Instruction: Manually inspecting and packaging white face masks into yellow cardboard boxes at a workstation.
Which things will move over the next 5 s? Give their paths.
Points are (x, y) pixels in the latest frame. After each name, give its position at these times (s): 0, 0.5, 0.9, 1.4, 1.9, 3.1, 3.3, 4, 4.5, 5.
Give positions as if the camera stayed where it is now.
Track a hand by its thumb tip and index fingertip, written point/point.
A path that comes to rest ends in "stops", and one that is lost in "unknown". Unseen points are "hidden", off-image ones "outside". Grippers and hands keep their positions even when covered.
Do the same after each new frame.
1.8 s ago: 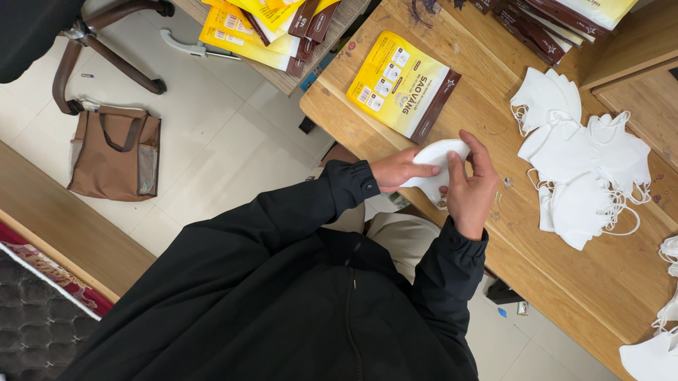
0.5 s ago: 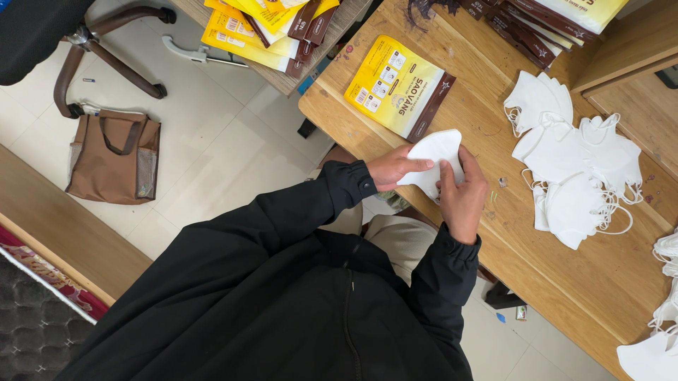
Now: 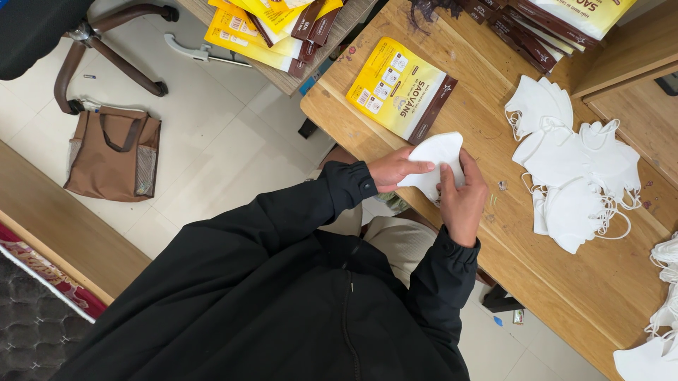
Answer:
stack of white face masks: (433, 162) (434, 161) (433, 160) (457, 169) (444, 159) (445, 153) (442, 149) (424, 130) (449, 161) (447, 163)
white folded face mask: hidden hidden hidden hidden hidden (505, 189) (461, 190) (462, 154) (450, 172) (445, 168)
left hand: (438, 168)/(447, 158) (438, 168)/(447, 158) (439, 168)/(448, 155) (452, 174)/(473, 157) (444, 160)/(452, 153) (448, 155)/(459, 146) (447, 158)/(458, 148) (445, 145)/(437, 129) (442, 139)/(469, 144) (430, 138)/(458, 146)
right hand: (446, 163)/(458, 147) (449, 166)/(460, 149) (455, 166)/(458, 153) (470, 162)/(473, 148) (513, 163)/(523, 149) (513, 161)/(525, 148) (462, 165)/(466, 162) (479, 159)/(481, 148) (459, 164)/(480, 143) (462, 147)/(478, 150)

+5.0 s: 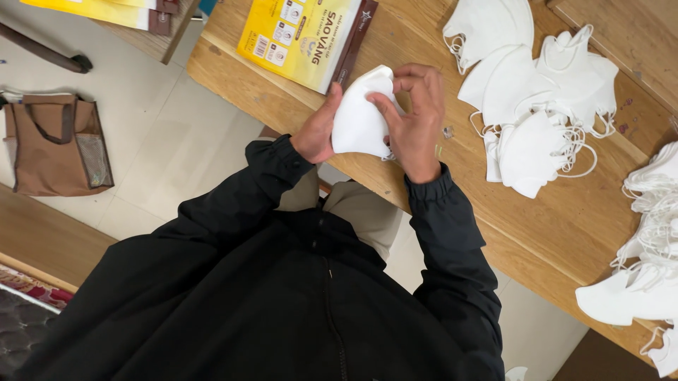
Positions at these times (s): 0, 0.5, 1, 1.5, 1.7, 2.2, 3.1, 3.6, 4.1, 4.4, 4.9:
stack of white face masks: (363, 112) (363, 112) (361, 114) (369, 102) (368, 104) (367, 104) (355, 101) (328, 106) (346, 106) (354, 106) (355, 110)
white folded face mask: (483, 23) (483, 23) (483, 23) (483, 23) (482, 22) (475, 54) (482, 129) (331, 102) (346, 107) (353, 107) hidden
left hand: (337, 84)/(384, 86) (361, 112)/(380, 99) (368, 121)/(380, 102) (365, 105)/(384, 92) (365, 105)/(385, 91) (361, 96)/(383, 79) (355, 98)/(370, 83) (317, 79)/(356, 76) (328, 90)/(363, 84) (353, 109)/(368, 96) (361, 131)/(371, 100)
right hand: (371, 90)/(391, 92) (373, 92)/(394, 63) (378, 91)/(378, 72) (447, 54)/(484, 34) (490, 64)/(481, 42) (512, 69)/(512, 49) (530, 150)/(501, 132) (391, 112)/(367, 121) (399, 110)/(373, 117) (406, 119)/(378, 116) (399, 119)/(376, 114)

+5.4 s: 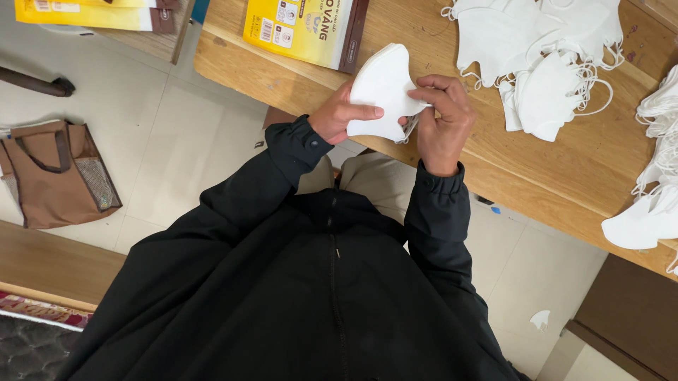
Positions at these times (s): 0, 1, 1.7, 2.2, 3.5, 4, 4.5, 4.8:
stack of white face masks: (382, 93) (381, 78) (377, 74) (381, 86) (382, 92) (382, 87) (388, 89) (387, 94)
left hand: (389, 117)/(397, 81) (385, 110)/(398, 71) (384, 89)/(392, 61) (393, 107)/(396, 62) (394, 102)/(399, 66) (384, 103)/(390, 79) (398, 103)/(403, 76) (389, 107)/(398, 79)
right hand: (430, 91)/(410, 94) (406, 84)/(415, 63) (398, 67)/(419, 33) (391, 82)/(392, 49) (375, 91)/(397, 54) (394, 94)/(399, 76) (447, 103)/(439, 90) (435, 109)/(431, 91)

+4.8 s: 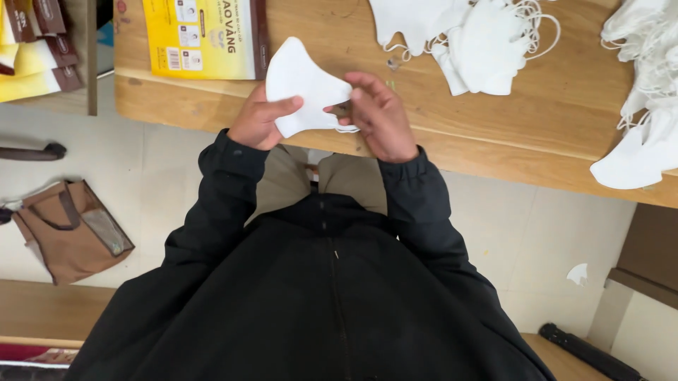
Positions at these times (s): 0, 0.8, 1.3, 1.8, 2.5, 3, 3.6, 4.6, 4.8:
stack of white face masks: (301, 89) (305, 96) (241, 159) (276, 126) (338, 67) (332, 85) (335, 64) (328, 92) (331, 96)
white folded face mask: outside outside outside hidden hidden hidden (287, 118) (327, 96) (332, 96)
left hand: (309, 102)/(311, 70) (307, 102)/(306, 69) (239, 181)/(240, 149) unknown
right hand: (351, 92)/(344, 74) (338, 110)/(338, 101) (612, 343)/(608, 343) (448, 153)/(459, 149) (475, 102)/(477, 117) (404, 30)/outside (339, 103)/(337, 94) (364, 86)/(358, 76) (366, 89)/(361, 78)

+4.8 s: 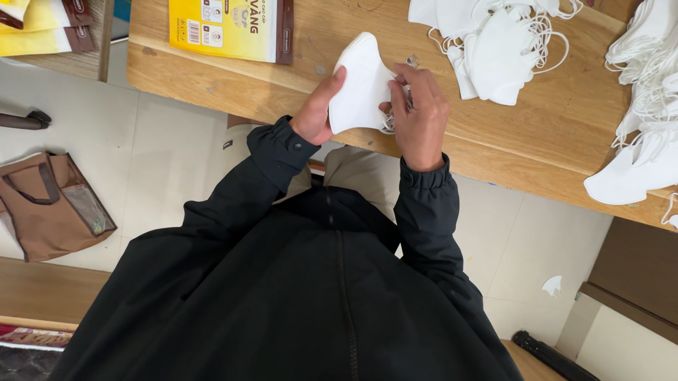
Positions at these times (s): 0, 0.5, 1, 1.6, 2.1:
left hand: (341, 69)/(373, 61) (364, 98)/(377, 77) (374, 105)/(379, 67) (369, 106)/(378, 69) (367, 105)/(378, 81)
right hand: (396, 81)/(394, 70) (396, 86)/(396, 75) (415, 99)/(420, 82) (364, 85)/(384, 46) (366, 78)/(377, 39)

